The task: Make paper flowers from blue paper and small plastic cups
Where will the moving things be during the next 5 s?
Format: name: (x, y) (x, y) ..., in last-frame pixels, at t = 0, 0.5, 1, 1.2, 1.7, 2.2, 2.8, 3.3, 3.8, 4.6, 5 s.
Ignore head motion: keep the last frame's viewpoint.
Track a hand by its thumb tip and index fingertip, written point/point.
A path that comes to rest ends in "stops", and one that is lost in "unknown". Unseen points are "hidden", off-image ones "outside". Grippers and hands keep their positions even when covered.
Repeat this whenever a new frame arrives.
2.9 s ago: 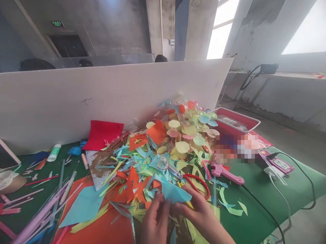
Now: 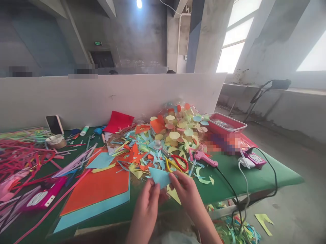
light blue paper piece: (160, 177) (158, 183) (160, 188) (164, 188) (147, 171) (137, 165) (135, 161) (133, 160) (137, 160) (138, 162) (139, 163)
red and yellow scissors: (174, 161) (174, 161) (174, 161) (174, 161) (170, 160) (174, 156) (159, 193) (153, 194) (154, 193) (154, 194) (153, 196)
left hand: (160, 182)/(161, 182) (155, 181)/(152, 184) (158, 184)/(156, 181) (159, 190)/(159, 193) (144, 182)/(142, 186) (135, 181)/(137, 179) (137, 176)/(135, 174) (134, 175)/(132, 173) (138, 176)/(135, 176) (136, 179)/(136, 179) (136, 179)/(135, 181)
right hand: (170, 173)/(171, 188) (168, 174)/(171, 191) (166, 179)/(169, 192) (167, 173)/(169, 184) (173, 164)/(175, 162) (175, 163)/(176, 159) (146, 202)/(155, 196) (142, 210)/(155, 204) (144, 204)/(153, 205) stops

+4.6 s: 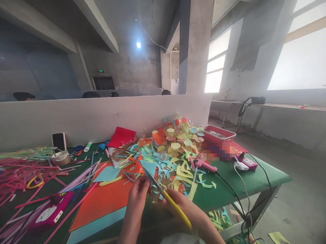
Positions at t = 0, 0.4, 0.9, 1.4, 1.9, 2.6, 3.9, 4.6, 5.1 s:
light blue paper piece: (149, 167) (150, 168) (151, 171) (151, 174) (153, 176) (156, 181) (171, 185) (175, 178) (167, 157)
red and yellow scissors: (166, 195) (165, 197) (165, 198) (166, 199) (167, 199) (167, 199) (181, 185) (182, 169) (182, 161)
left hand: (152, 178)/(149, 182) (151, 178)/(149, 183) (150, 178)/(148, 185) (150, 178)/(148, 183) (151, 180)/(149, 184) (152, 179)/(148, 181) (133, 171)/(130, 174) (171, 183)/(176, 180) (164, 162)/(167, 158)
right hand: (161, 201)/(166, 205) (159, 202)/(166, 205) (158, 203)/(166, 207) (158, 204)/(167, 206) (159, 205)/(166, 208) (159, 203)/(166, 206) (172, 184)/(183, 194) (182, 169)/(186, 175) (180, 162)/(179, 159)

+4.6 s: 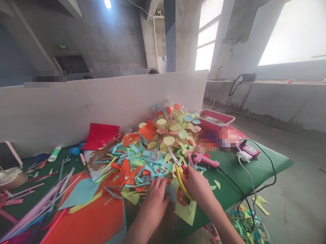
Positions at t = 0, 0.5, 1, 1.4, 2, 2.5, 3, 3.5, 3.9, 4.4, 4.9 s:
light blue paper piece: (171, 192) (158, 169) (160, 171) (163, 169) (173, 171) (162, 168) (160, 168) (151, 165) (137, 154) (134, 154) (132, 153)
red and yellow scissors: (179, 173) (178, 166) (185, 170) stops
left hand: (166, 195)/(172, 188) (155, 173)/(158, 164) (161, 169)/(162, 163) (163, 164)/(162, 158) (172, 177)/(166, 163) (156, 173)/(156, 169) (154, 166)/(155, 168) (146, 159)/(146, 159) (135, 152)/(132, 149) (133, 152)/(131, 149) (129, 150)/(128, 147)
right hand: (179, 172)/(184, 179) (176, 166)/(175, 160) (166, 174)/(160, 166) (167, 175)/(161, 167) (174, 166)/(182, 181) (164, 172)/(167, 184) (158, 177)/(160, 186) (161, 175)/(164, 186) (160, 158)/(163, 159) (154, 152)/(156, 149) (155, 152)/(157, 149)

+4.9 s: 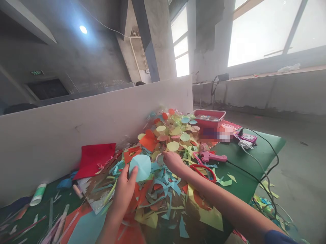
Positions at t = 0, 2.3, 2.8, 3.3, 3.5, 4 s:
light blue paper piece: (140, 167) (140, 168) (139, 164) (143, 163) (149, 166) (150, 179)
small clear plastic cup: (161, 160) (167, 188) stops
left hand: (135, 166)/(133, 163) (140, 168)/(137, 174) (140, 166)/(137, 166) (141, 165)/(138, 165) (147, 167)/(143, 166) (153, 182)/(151, 172)
right hand: (162, 162)/(163, 158) (174, 188)/(170, 186) unknown

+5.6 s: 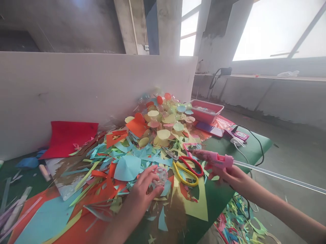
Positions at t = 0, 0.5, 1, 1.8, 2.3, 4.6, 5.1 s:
small clear plastic cup: (159, 178) (164, 182) (167, 182) (166, 182) (166, 181) hidden hidden
pink hot glue gun: (216, 160) (201, 176) (199, 176) (198, 175) (200, 172) hidden hidden
left hand: (159, 184)/(158, 186) (158, 190)/(165, 192) (160, 189)/(165, 185) stops
right hand: (214, 166)/(207, 170) (198, 185)/(202, 196) (194, 187)/(203, 199) (196, 184)/(205, 198) (197, 180)/(200, 194) unknown

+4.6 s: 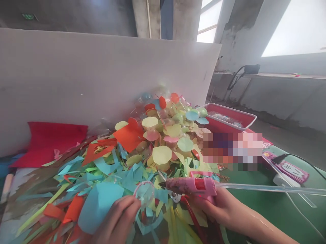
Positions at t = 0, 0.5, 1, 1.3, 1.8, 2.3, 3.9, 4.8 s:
pink hot glue gun: hidden hidden (190, 188) (189, 188) (190, 189) (189, 188) (191, 203) hidden

